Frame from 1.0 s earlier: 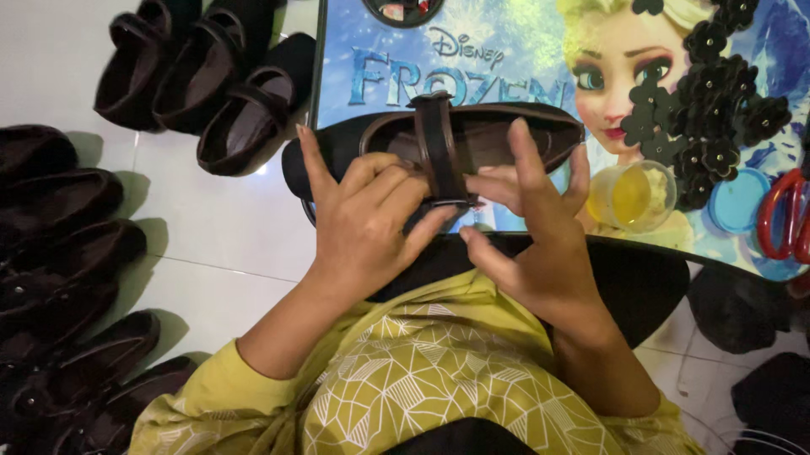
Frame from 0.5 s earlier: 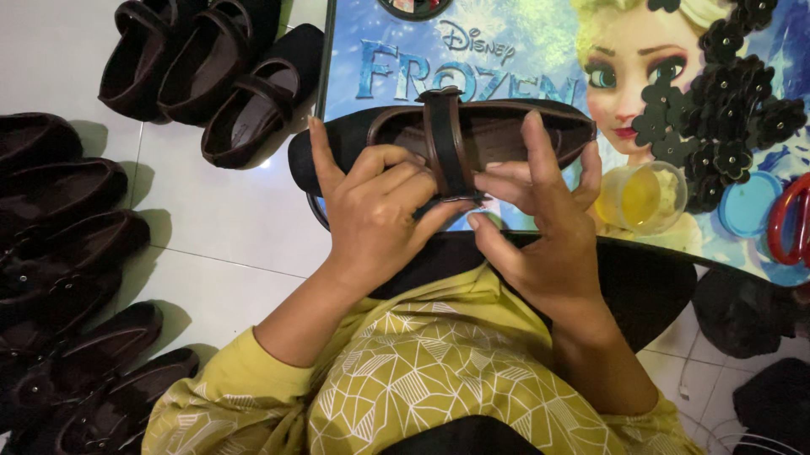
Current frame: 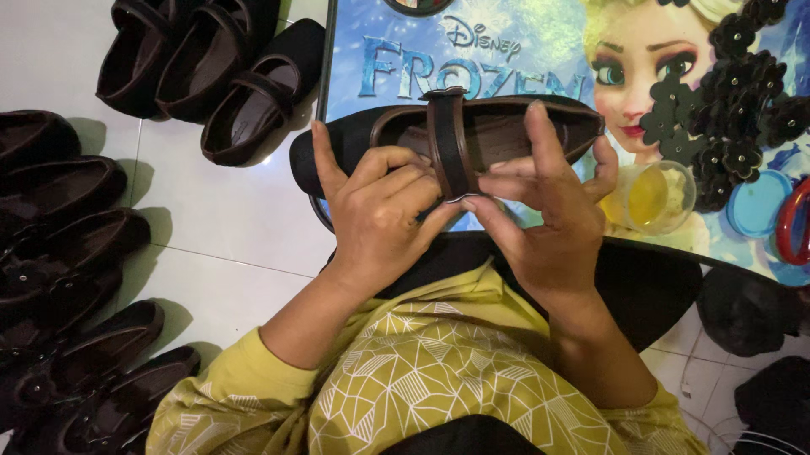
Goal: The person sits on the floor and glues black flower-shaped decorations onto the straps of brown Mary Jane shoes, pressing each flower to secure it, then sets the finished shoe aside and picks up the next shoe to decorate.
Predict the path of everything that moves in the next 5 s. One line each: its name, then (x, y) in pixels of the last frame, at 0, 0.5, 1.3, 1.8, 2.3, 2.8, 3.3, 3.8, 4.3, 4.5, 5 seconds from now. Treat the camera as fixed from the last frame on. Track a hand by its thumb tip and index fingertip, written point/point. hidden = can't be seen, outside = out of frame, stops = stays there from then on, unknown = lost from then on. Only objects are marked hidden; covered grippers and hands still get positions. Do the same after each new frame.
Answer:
dark Mary Jane shoe with brown trim: (445, 144) (443, 148) (414, 114) (427, 118) stops
black flower decoration: (662, 125) (662, 125) (662, 125) (662, 125) (676, 148) (666, 157) (655, 166) (618, 197) (621, 227) (616, 230) (609, 241)
left hand: (459, 201)/(439, 192) (470, 204)/(443, 194) (486, 176)/(464, 164) (519, 191)/(478, 158) (741, 179)/(783, 153) (723, 154)/(735, 143) (769, 156)/(772, 157) (681, 197)/(689, 191) (687, 242)/(696, 181) (678, 239)/(687, 181) (667, 246)/(677, 192)
right hand: (466, 202)/(539, 113) (484, 228)/(569, 138) (781, 253)/(807, 209) (775, 257)/(799, 215) (767, 260)/(790, 233) (689, 244)/(736, 208) (716, 260)/(737, 233) (688, 260)/(717, 256) (714, 283)/(729, 248) (696, 280)/(704, 246) (691, 281)/(698, 250)

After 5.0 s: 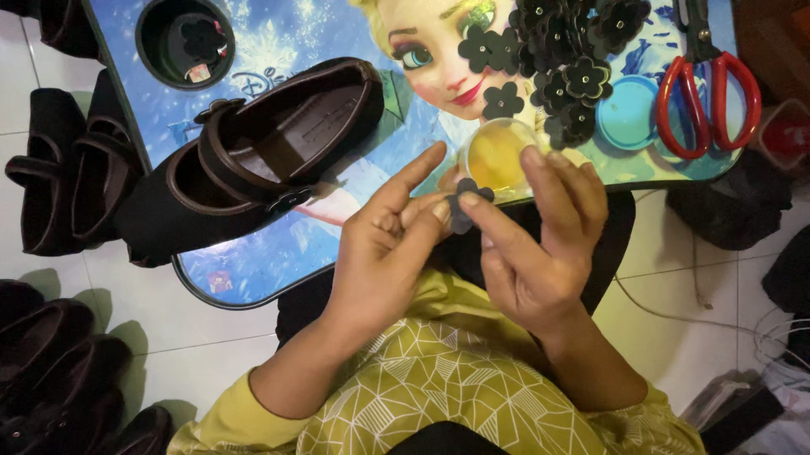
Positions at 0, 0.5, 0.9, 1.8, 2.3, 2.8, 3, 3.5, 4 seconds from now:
dark Mary Jane shoe with brown trim: (249, 161) (249, 161) (249, 161) (267, 147) (269, 140) stops
black flower decoration: (467, 205) (452, 203) (432, 209) (329, 184) (272, 110) (267, 101) (265, 100) (264, 103) (278, 143)
left hand: (438, 210)/(438, 148) (413, 208)/(417, 155) (373, 222)/(378, 166) (154, 244)/(115, 200) (17, 128)/(52, 65) (115, 145)/(31, 43) (128, 153)/(19, 40) (135, 148)/(27, 43) (156, 184)/(29, 77)
right hand: (492, 231)/(469, 202) (498, 241)/(473, 210) (456, 282)/(442, 259) (258, 229)/(223, 102) (154, 137)/(69, 7) (124, 119)/(30, 1) (129, 116)/outside (138, 124)/(59, 1) (171, 158)/(85, 14)

